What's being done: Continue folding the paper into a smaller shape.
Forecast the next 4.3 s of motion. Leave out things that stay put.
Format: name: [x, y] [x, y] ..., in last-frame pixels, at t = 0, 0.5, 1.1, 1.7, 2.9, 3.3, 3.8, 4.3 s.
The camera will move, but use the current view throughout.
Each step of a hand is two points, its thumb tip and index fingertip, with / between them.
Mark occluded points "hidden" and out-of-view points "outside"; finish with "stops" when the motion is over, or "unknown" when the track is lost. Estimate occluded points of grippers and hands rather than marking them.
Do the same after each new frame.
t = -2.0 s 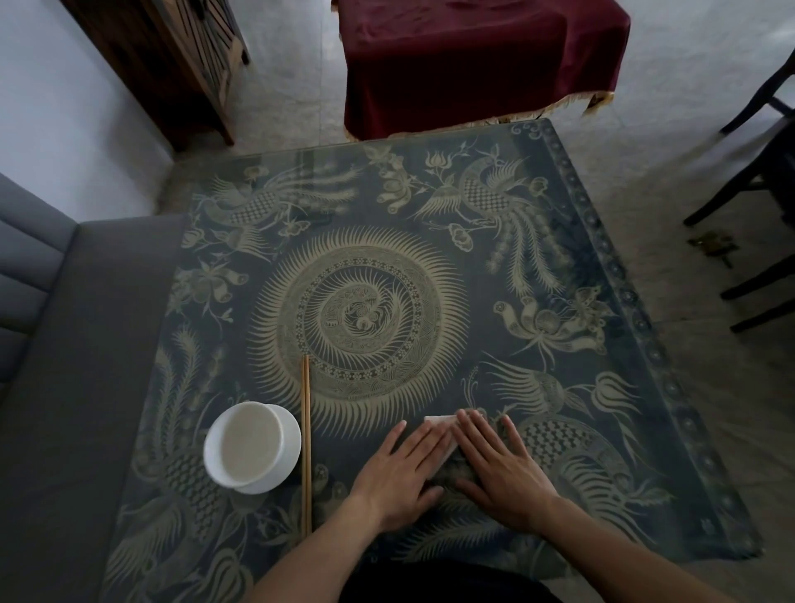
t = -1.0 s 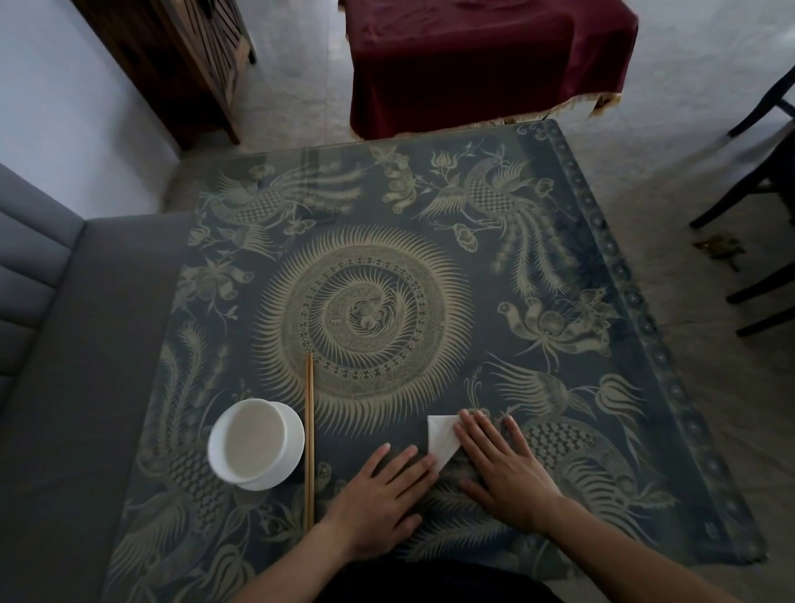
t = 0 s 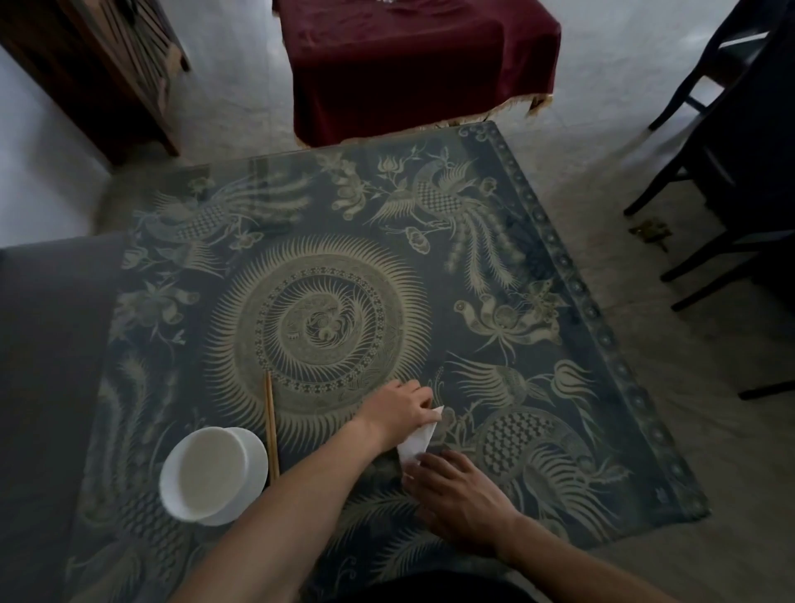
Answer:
white paper napkin: [417, 438] [392, 435] [394, 438] [397, 442] [424, 450] [416, 450] [413, 445] [408, 443]
left hand: [418, 410]/[443, 405] [381, 419]/[380, 395] [384, 406]/[381, 398] [385, 416]/[392, 404] [409, 467]/[420, 456] [397, 485]/[412, 468] [388, 493]/[414, 455] [384, 501]/[398, 458]
right hand: [417, 513]/[407, 483] [416, 472]/[404, 455] [423, 482]/[406, 455] [430, 478]/[410, 458] [467, 488]/[445, 462] [468, 483]/[447, 463] [443, 504]/[430, 462] [429, 497]/[424, 446]

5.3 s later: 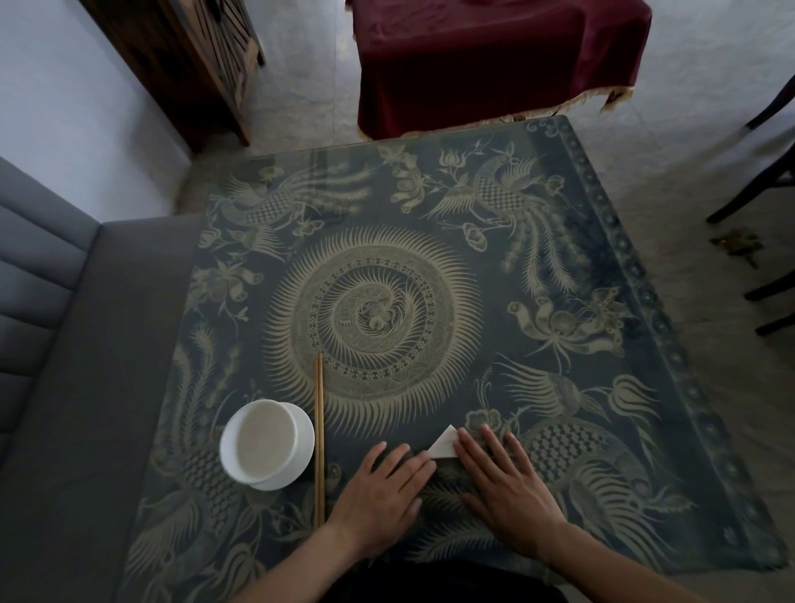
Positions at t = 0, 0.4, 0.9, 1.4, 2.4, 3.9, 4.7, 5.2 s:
white paper napkin: [447, 445] [451, 447] [459, 446] [452, 446] [450, 443] [434, 438] [373, 436] [352, 429]
left hand: [420, 503]/[426, 466] [449, 467]/[447, 416] [450, 470]/[446, 417] [448, 471]/[445, 419] [446, 439]/[428, 427] [428, 425]/[423, 422] [371, 457]/[366, 447] [352, 448]/[341, 442]
right hand: [467, 497]/[466, 449] [466, 498]/[465, 446] [497, 505]/[487, 462] [469, 488]/[466, 438] [456, 441]/[458, 414] [443, 444]/[446, 439] [383, 436]/[388, 443] [366, 439]/[366, 434]

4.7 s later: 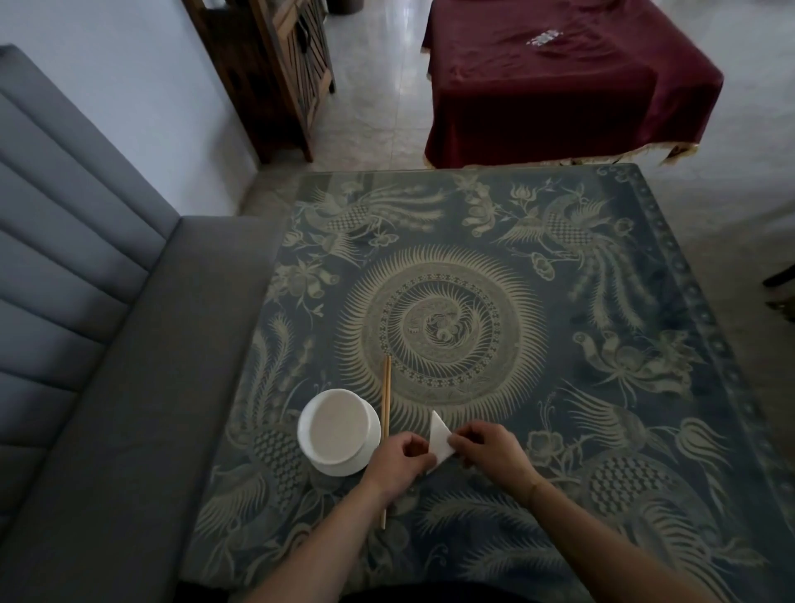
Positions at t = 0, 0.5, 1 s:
white paper napkin: [439, 439] [418, 429] [413, 427]
left hand: [435, 458]/[430, 448] [416, 447]/[407, 440] [410, 439]/[408, 439]
right hand: [450, 440]/[454, 447] [430, 441]/[432, 436] [425, 432]/[429, 430]

